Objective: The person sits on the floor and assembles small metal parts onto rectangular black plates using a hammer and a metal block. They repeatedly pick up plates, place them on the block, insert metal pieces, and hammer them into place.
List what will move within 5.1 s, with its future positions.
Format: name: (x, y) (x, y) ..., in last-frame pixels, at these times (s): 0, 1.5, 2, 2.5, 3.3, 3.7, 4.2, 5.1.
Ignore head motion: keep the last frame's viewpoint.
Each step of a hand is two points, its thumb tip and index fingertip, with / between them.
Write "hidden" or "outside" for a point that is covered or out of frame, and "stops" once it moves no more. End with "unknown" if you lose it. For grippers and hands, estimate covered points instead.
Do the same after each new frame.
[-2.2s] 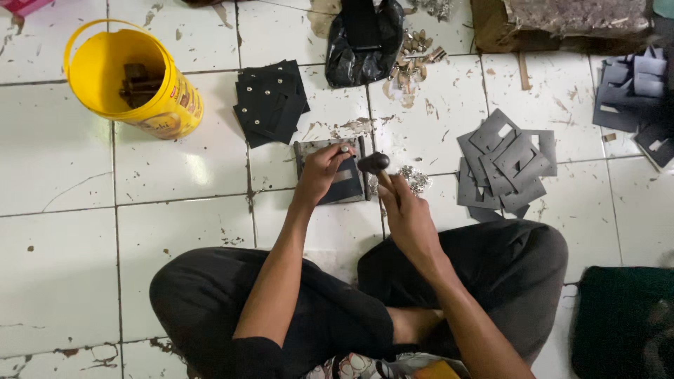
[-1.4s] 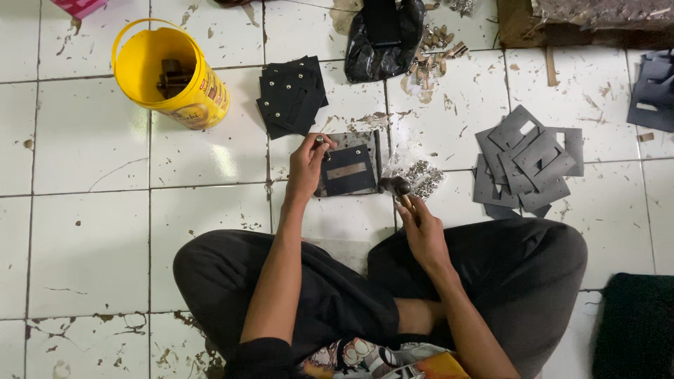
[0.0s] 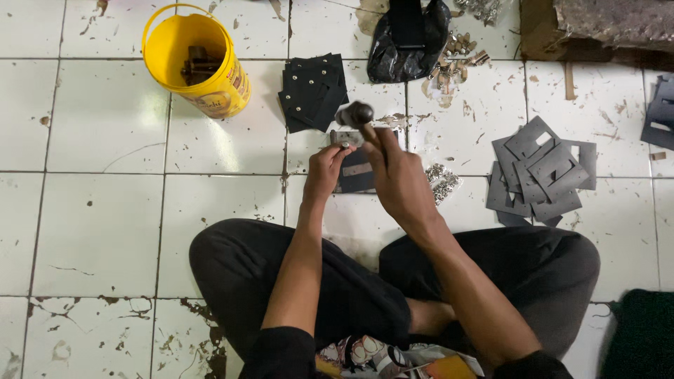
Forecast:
ball-peen hammer with wooden handle: (368, 131) (374, 233) stops
small metal setting punch: (345, 146) (342, 154) (350, 202) (382, 243) (360, 172) (356, 173) (358, 192) (368, 186)
black slotted rectangular plate: (357, 171) (367, 173) (388, 200) (412, 217) (388, 195) (402, 198) (337, 100) (312, 92)
left hand: (349, 146)/(355, 145) (354, 161)/(349, 157) (360, 198)/(369, 200) (396, 230)/(393, 229) (377, 170)/(376, 173) (372, 173)/(358, 171) (360, 192)/(358, 196) (374, 186)/(369, 192)
right hand: (367, 146)/(365, 141) (385, 216)/(383, 198) (424, 201)/(422, 196) (449, 212)/(447, 216) (422, 187)/(415, 177) (426, 190)/(424, 190) (362, 75)/(367, 79) (544, 188)/(550, 184)

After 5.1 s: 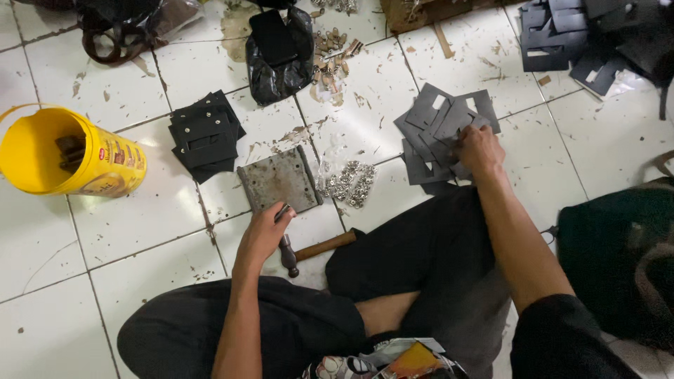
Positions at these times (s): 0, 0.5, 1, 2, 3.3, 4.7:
small metal setting punch: (282, 212) (242, 206) (260, 215) (231, 203) (246, 201) (265, 208)
black slotted rectangular plate: (463, 132) (478, 97) (309, 191) (263, 208) (280, 205) (288, 205)
left hand: (286, 211)/(287, 217) (248, 201)/(257, 211) (272, 208)/(276, 198) (243, 195)/(244, 191) (261, 198)/(261, 193) (275, 199)/(282, 188)
right hand: (454, 148)/(458, 142) (506, 116)/(502, 106) (325, 188)/(322, 187) (362, 159)/(363, 156) (326, 169)/(328, 164) (286, 195)/(287, 175)

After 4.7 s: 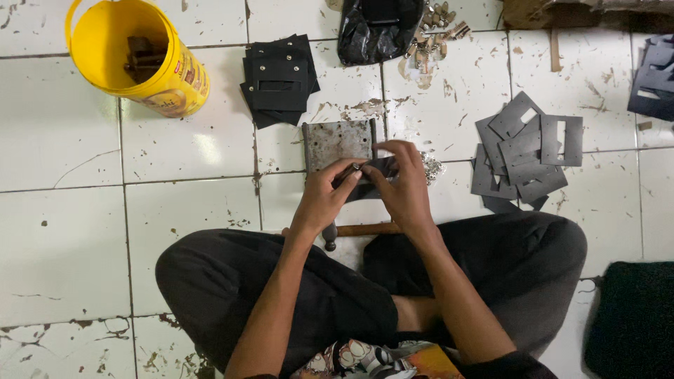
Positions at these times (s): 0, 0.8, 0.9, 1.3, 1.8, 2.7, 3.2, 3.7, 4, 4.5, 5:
small metal setting punch: (343, 176) (324, 163) (325, 160) (329, 165) (336, 169) (294, 154) (260, 150) (264, 149) (261, 149) (254, 150) (249, 152)
black slotted rectangular plate: (369, 179) (367, 171) (369, 170) (373, 174) (377, 177) (349, 170) (337, 164) (336, 164) stops
left hand: (358, 169)/(366, 159) (342, 164)/(342, 156) (341, 163)/(341, 156) (346, 166)/(346, 157) (349, 171)/(352, 165) (311, 147)/(312, 141) (273, 151)/(272, 140) (275, 148)/(278, 141) (273, 148)/(276, 141) (265, 148)/(268, 140) (263, 151)/(266, 143)
right hand: (366, 168)/(375, 147) (435, 152)/(433, 150) (436, 151)/(436, 149) (389, 174)/(391, 169) (391, 174)/(394, 170) (379, 172)/(379, 160) (350, 166)/(346, 160) (318, 188)/(319, 157) (327, 170)/(328, 159) (323, 149)/(330, 148) (324, 147)/(330, 148)

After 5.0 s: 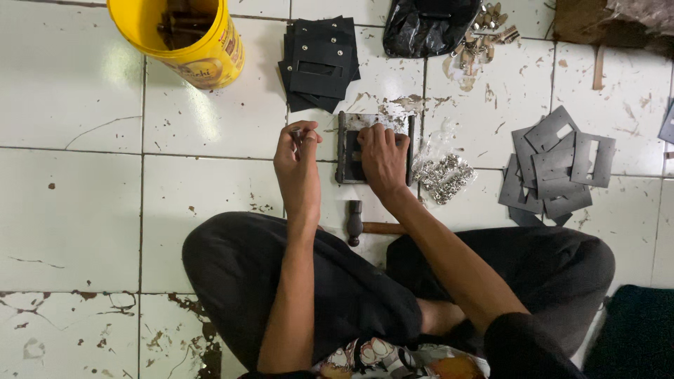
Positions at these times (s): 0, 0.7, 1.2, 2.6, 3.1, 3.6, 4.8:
small metal setting punch: (298, 135) (342, 137) (319, 128) (322, 130) (331, 135) (328, 136) (231, 137)
left hand: (313, 135)/(316, 127) (350, 147)/(351, 139) (333, 125)/(335, 120) (333, 130)/(329, 126) (347, 142)/(335, 135) (334, 137)/(334, 132) (243, 136)/(244, 126)
right hand: (360, 138)/(366, 139) (360, 140)/(366, 139) (397, 91)/(394, 100) (359, 142)/(363, 139) (360, 141)/(361, 138) (352, 152)/(354, 138) (307, 158)/(306, 157)

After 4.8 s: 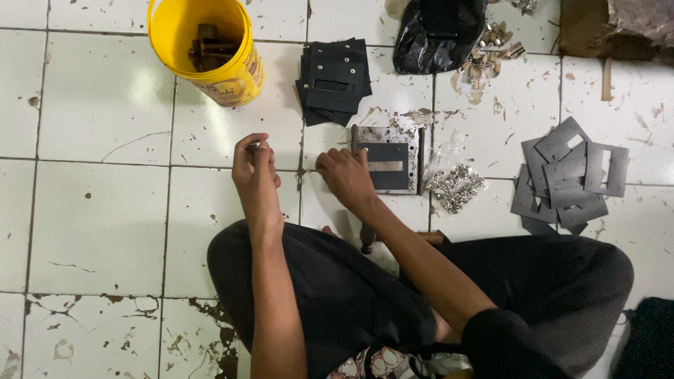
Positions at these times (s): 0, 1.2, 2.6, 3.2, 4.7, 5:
ball-peen hammer with wooden handle: (379, 238) (379, 238) (391, 235) (439, 197) (460, 193) (450, 198)
small metal setting punch: (255, 148) (302, 146) (411, 136) (408, 138) (372, 136) (357, 138)
left hand: (266, 147)/(267, 138) (311, 147)/(313, 138) (416, 140)/(421, 141) (418, 144)/(417, 145) (383, 138)/(387, 140) (367, 139)/(371, 143)
right hand: (323, 169)/(322, 168) (403, 153)/(400, 152) (410, 244)/(406, 230) (440, 213)/(436, 206) (455, 206)/(458, 194) (445, 212)/(448, 199)

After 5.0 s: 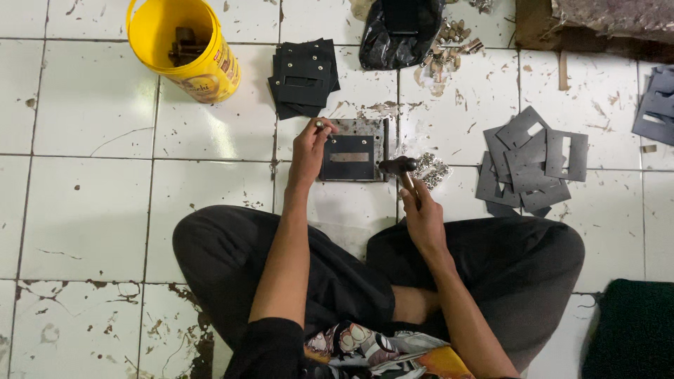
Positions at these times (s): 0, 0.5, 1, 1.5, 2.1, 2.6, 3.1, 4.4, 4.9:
ball-peen hammer with wooden handle: (406, 179) (399, 168) (348, 129) (350, 133) (360, 219) (358, 222) (364, 224) stops
small metal setting punch: (319, 125) (326, 126) (332, 131) (334, 136) (323, 131) (332, 142) (319, 164) (334, 177) (318, 174)
black slotted rectangular plate: (348, 157) (348, 157) (348, 157) (348, 157) (348, 157) (356, 162) (359, 184) (304, 80) (304, 80)
left hand: (328, 126)/(332, 129) (338, 131)/(341, 133) (338, 133)/(344, 131) (338, 136)/(343, 135) (323, 134)/(326, 132) (346, 149)/(341, 145) (337, 174)/(337, 166) (348, 181)/(344, 181) (332, 174)/(328, 177)
right hand: (404, 194)/(408, 182) (398, 181)/(401, 172) (351, 145)/(354, 135) (351, 151)/(357, 141) (372, 228)/(362, 214) (368, 225)/(362, 208) (383, 176)/(382, 173) (521, 183)/(532, 181) (537, 159)/(542, 157)

